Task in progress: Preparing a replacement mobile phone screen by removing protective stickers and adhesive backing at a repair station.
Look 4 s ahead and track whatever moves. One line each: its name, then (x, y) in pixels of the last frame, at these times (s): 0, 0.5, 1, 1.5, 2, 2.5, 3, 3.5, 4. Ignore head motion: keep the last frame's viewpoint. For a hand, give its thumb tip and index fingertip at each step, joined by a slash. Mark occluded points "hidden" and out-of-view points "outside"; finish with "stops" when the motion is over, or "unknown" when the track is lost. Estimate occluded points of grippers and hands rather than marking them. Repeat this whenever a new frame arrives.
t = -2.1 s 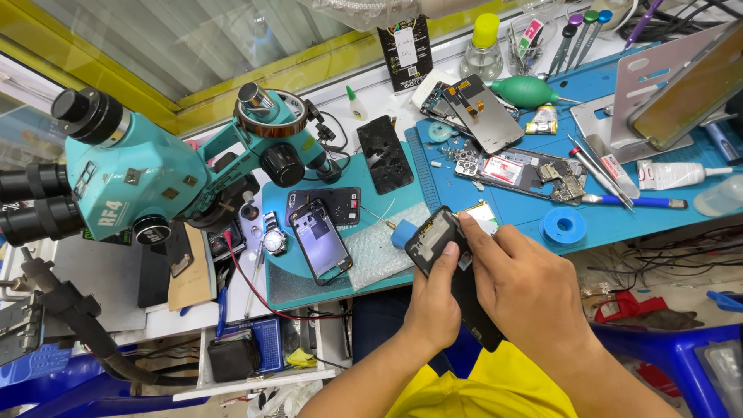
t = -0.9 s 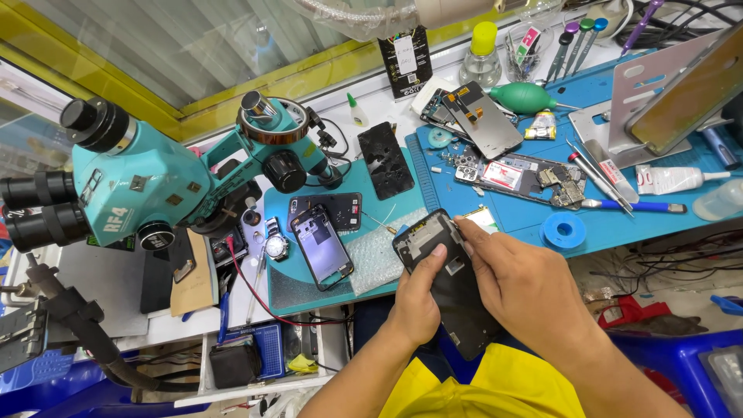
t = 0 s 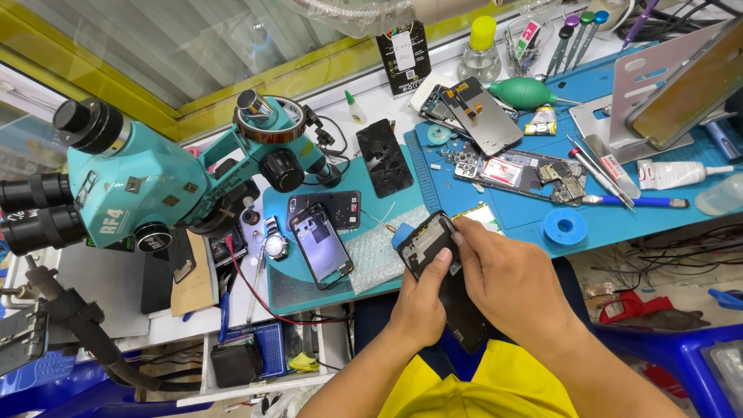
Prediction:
black replacement phone screen: (447, 279) (445, 272) (447, 278) (445, 293) (437, 279) (444, 288) (435, 288) (438, 288) (441, 291)
thin black-handled pry tool: hidden hidden hidden hidden hidden hidden (477, 225) (491, 233) (495, 227)
left hand: (441, 253)/(446, 232) (438, 253)/(431, 228) (449, 268)/(450, 237) (438, 284)/(441, 256) (431, 259)/(439, 235) (442, 262)/(455, 248) (422, 246)/(457, 240) (429, 246)/(457, 217) (434, 247)/(465, 217)
right hand: (460, 243)/(456, 221) (459, 245)/(442, 215) (460, 248)/(448, 233) (464, 245)/(451, 223) (466, 255)/(448, 213) (471, 251)/(453, 216) (473, 238)/(469, 192) (499, 258)/(456, 209) (505, 247)/(458, 201)

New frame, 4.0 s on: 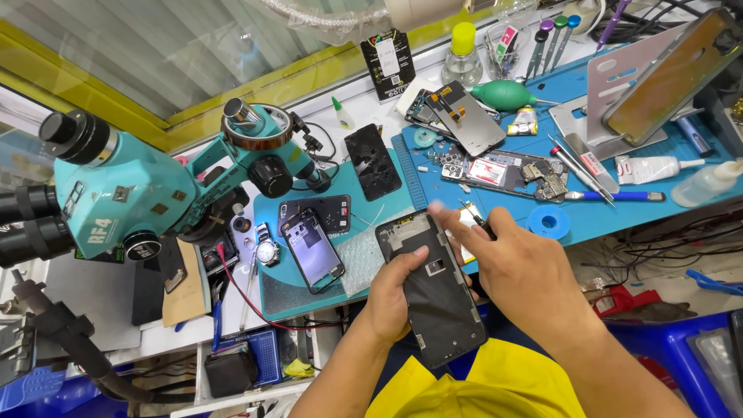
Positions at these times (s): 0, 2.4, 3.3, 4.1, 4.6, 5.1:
black replacement phone screen: (432, 289) (386, 261) (410, 274) (434, 289) (423, 264) (424, 264)
thin black-handled pry tool: (483, 225) (456, 298) (464, 194) (476, 178) hidden hidden
left hand: (424, 246)/(454, 216) (393, 255)/(431, 215) (406, 276)/(407, 251) (439, 256)/(458, 253) (414, 233)/(409, 188) (417, 236)/(420, 191)
right hand: (494, 244)/(446, 200) (442, 301)/(407, 287) (439, 226)/(418, 190) (441, 207)/(431, 198) (451, 239)/(434, 202) (446, 243)/(433, 210)

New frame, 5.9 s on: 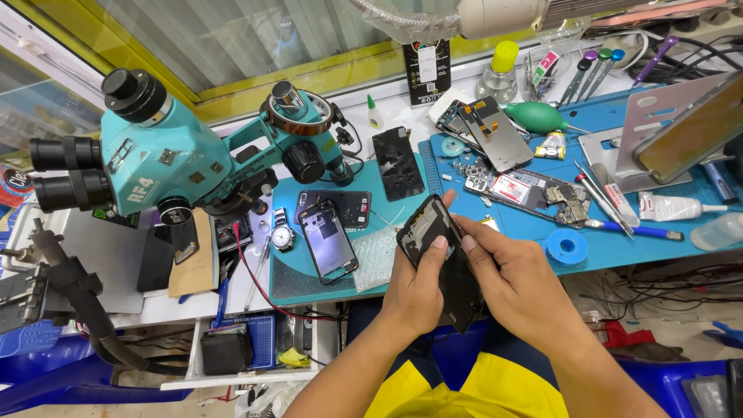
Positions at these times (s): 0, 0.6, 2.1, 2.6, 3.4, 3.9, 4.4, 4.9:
black replacement phone screen: (442, 262) (449, 264) (444, 273) (454, 284) (432, 262) (450, 272) (455, 285) (435, 267)
thin black-handled pry tool: hidden hidden (499, 229) (522, 193) hidden hidden hidden (508, 255)
left hand: (441, 236)/(450, 194) (456, 245)/(460, 199) (436, 236)/(457, 202) (449, 245)/(472, 210) (431, 235)/(443, 191) (447, 244)/(458, 202) (454, 255)/(474, 231) (423, 232)/(438, 188)
right hand: (469, 243)/(451, 216) (467, 239)/(455, 235) (473, 232)/(465, 212) (511, 192)/(492, 182) (469, 259)/(454, 215) (471, 248)/(459, 216) (476, 242)/(472, 230) (489, 246)/(474, 215)

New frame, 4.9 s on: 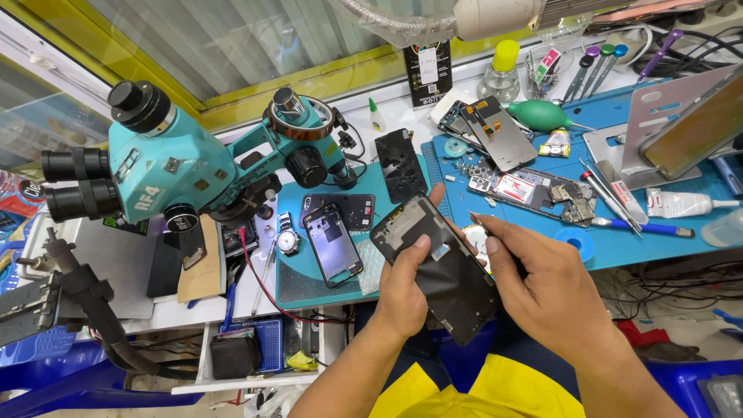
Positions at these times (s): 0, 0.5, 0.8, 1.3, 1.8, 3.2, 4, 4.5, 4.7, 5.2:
black replacement phone screen: (438, 268) (431, 261) (431, 260) (435, 260) (438, 264) (436, 264) (483, 244) (466, 223) (449, 257) (440, 262)
left hand: (425, 234)/(439, 190) (420, 232)/(427, 184) (421, 232)/(424, 183) (424, 239)/(421, 186) (433, 240)/(434, 191) (432, 242)/(437, 198) (475, 243)/(488, 198) (436, 238)/(452, 193) (436, 242)/(444, 200) (436, 236)/(449, 197)
right hand: (492, 247)/(477, 215) (481, 272)/(468, 228) (479, 272)/(463, 228) (488, 267)/(462, 228) (473, 259)/(464, 245) (465, 250)/(463, 253) unknown

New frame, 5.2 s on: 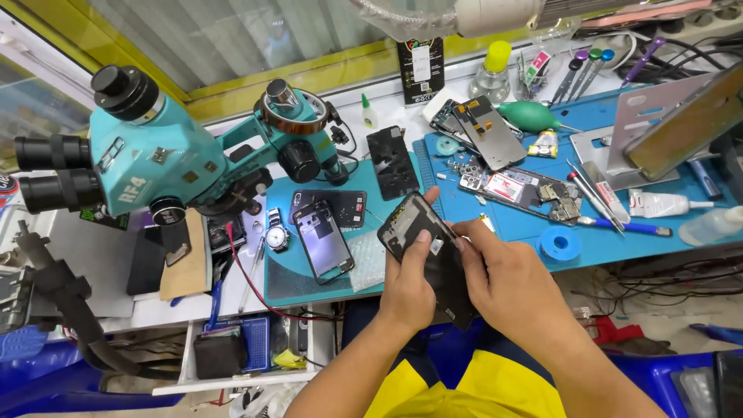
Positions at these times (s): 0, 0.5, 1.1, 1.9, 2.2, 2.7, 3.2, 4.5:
black replacement phone screen: (430, 259) (424, 255) (433, 258) (428, 253) (430, 256) (453, 268) (448, 265) (417, 251)
thin black-handled pry tool: hidden hidden hidden (511, 224) (484, 245) (495, 196) hidden hidden
left hand: (427, 233)/(439, 194) (415, 225)/(423, 185) (430, 234)/(438, 189) (416, 223)/(421, 181) (424, 228)/(436, 188) (449, 239)/(459, 197) (445, 240)/(449, 195) (404, 226)/(403, 177)
right hand: (461, 247)/(454, 239) (475, 257)/(458, 221) (462, 252)/(456, 227) (489, 211)/(474, 175) (460, 241)/(455, 212) (466, 190)/(471, 181) (461, 216)/(462, 219) (470, 261)/(451, 219)

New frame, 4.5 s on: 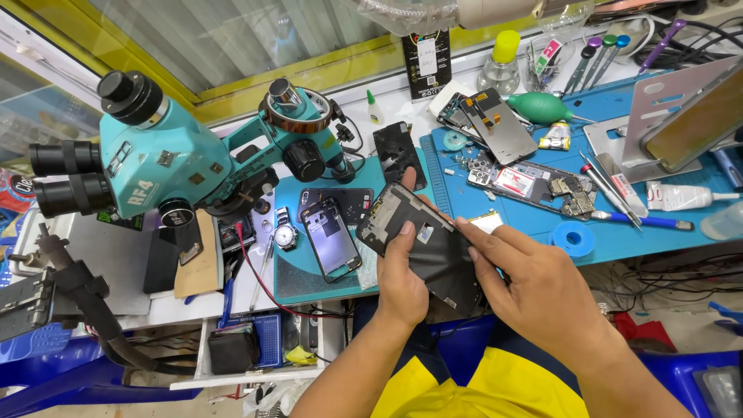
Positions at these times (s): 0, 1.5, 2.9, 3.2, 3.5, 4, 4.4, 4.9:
black replacement phone screen: (423, 250) (446, 262) (435, 269) (457, 279) (401, 226) (433, 250) (413, 247) (424, 253)
thin black-handled pry tool: hidden hidden (529, 219) (523, 211) (551, 186) (512, 204) (513, 215) (514, 230)
left hand: (409, 224)/(408, 174) (436, 233)/(445, 189) (406, 219)/(432, 181) (441, 237)/(467, 215) (338, 198)/(370, 171) (415, 228)/(430, 202) (405, 234)/(384, 183) (420, 244)/(409, 207)
right hand: (477, 259)/(458, 216) (478, 249)/(472, 238) (535, 245)/(486, 206) (519, 228)/(474, 200) (553, 212)/(552, 152) (526, 232)/(463, 194) (498, 263)/(471, 226) (491, 264)/(459, 219)

